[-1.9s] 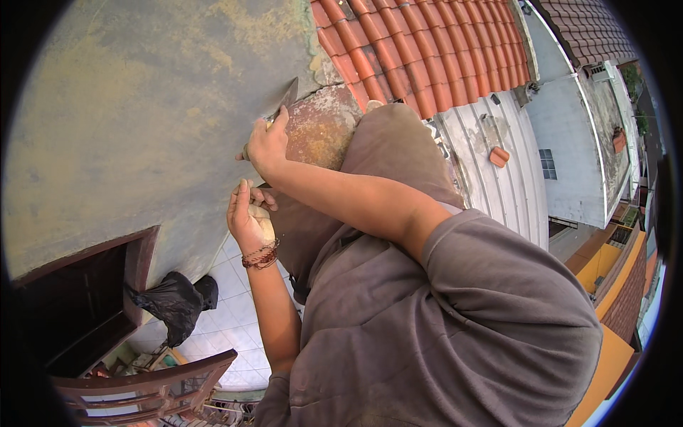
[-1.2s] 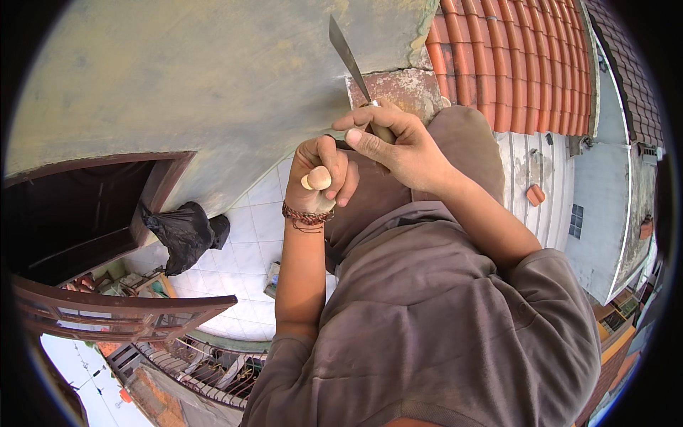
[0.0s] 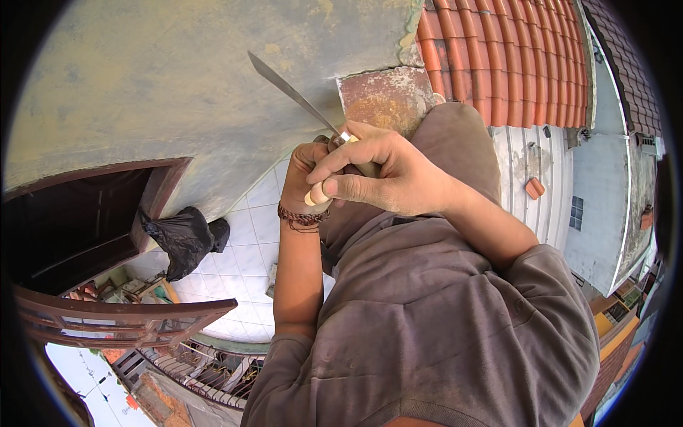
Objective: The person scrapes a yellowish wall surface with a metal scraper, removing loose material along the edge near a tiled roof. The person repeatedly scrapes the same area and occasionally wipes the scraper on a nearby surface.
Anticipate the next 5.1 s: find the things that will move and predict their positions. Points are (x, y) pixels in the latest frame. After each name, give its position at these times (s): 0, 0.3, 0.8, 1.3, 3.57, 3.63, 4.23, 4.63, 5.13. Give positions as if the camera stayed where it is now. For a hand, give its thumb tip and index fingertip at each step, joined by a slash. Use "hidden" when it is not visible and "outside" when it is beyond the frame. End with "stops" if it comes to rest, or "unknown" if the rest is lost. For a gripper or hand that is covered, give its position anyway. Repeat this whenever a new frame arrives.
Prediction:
metal scraper with pale handle: (333, 130) (333, 132) (350, 104) (370, 85) (346, 78) (346, 78) (341, 69) (378, 98) (422, 88)
left hand: (338, 175)/(326, 178) (341, 172)/(323, 178) (307, 133)/(336, 145) (334, 107)/(344, 108) (371, 153)/(358, 130) (370, 152)/(356, 129) (368, 154)/(360, 132) (375, 150)/(357, 124) (375, 150)/(357, 123)
right hand: (326, 196)/(315, 188) (319, 198)/(324, 190) (345, 138)/(337, 108) (355, 90)/(379, 78) (338, 79)/(363, 70) (339, 79)/(359, 72) (323, 76)/(337, 67) (369, 89)/(367, 85) (416, 90)/(408, 84)

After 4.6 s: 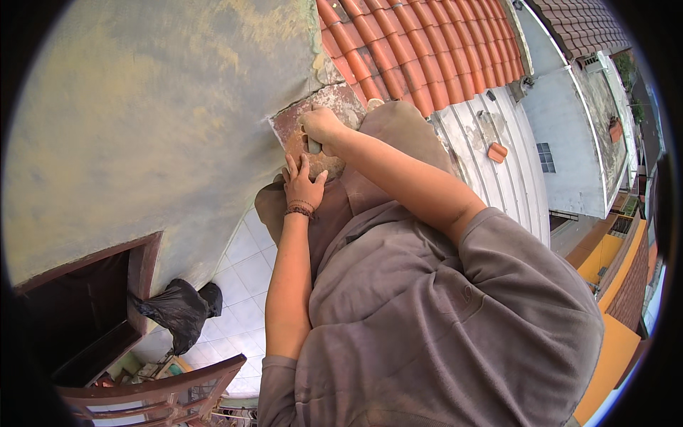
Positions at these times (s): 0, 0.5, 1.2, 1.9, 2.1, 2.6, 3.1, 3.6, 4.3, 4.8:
metal scraper with pale handle: (311, 125) (347, 102) (326, 105) (359, 90) (357, 89) (349, 92) (351, 92) (351, 93) (357, 78) (351, 73)
right hand: (299, 119)/(297, 116) (342, 106)/(334, 102) (322, 114)/(318, 109) (362, 99)/(357, 87) (360, 96)/(356, 85) (356, 104)/(353, 91) (357, 103)/(355, 90) (357, 105)/(355, 93) (361, 86)/(362, 83) (355, 74)/(366, 70)

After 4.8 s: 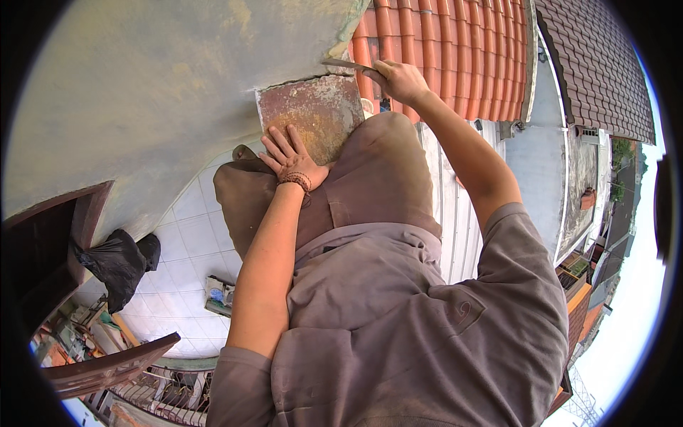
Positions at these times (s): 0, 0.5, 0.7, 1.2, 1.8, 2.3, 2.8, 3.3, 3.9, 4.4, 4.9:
metal scraper with pale handle: (364, 69) (363, 69) (364, 70) (371, 72) (363, 93) (361, 103) (361, 123) (354, 139) (414, 41) (425, 22) (429, 20)
right hand: (368, 73)/(380, 72) (364, 73)/(377, 71) (366, 74)/(379, 73) (368, 79)/(380, 77) (358, 99)/(365, 108) (354, 105)/(358, 112) (363, 111)/(358, 128) (337, 134)/(358, 115) (394, 45)/(400, 44) (408, 28)/(418, 29) (414, 22)/(430, 24)

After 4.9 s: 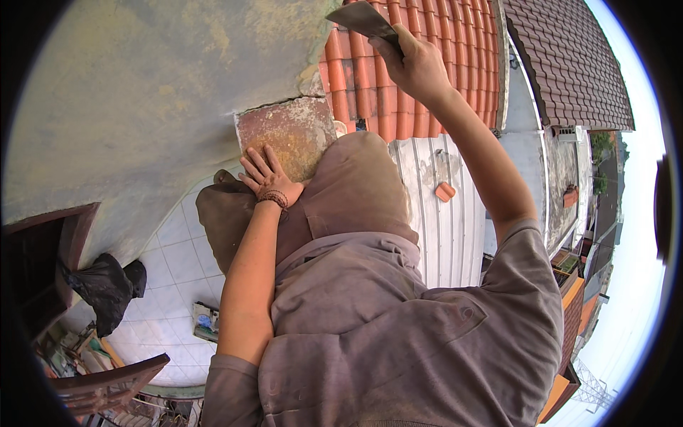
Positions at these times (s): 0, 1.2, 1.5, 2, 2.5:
metal scraper with pale handle: (388, 37) (383, 39) (385, 39) (375, 48) (368, 37)
right hand: (375, 40)/(390, 41) (369, 46)/(383, 43) (373, 44)/(388, 42) (369, 50)/(387, 49) (356, 49)/(373, 46)

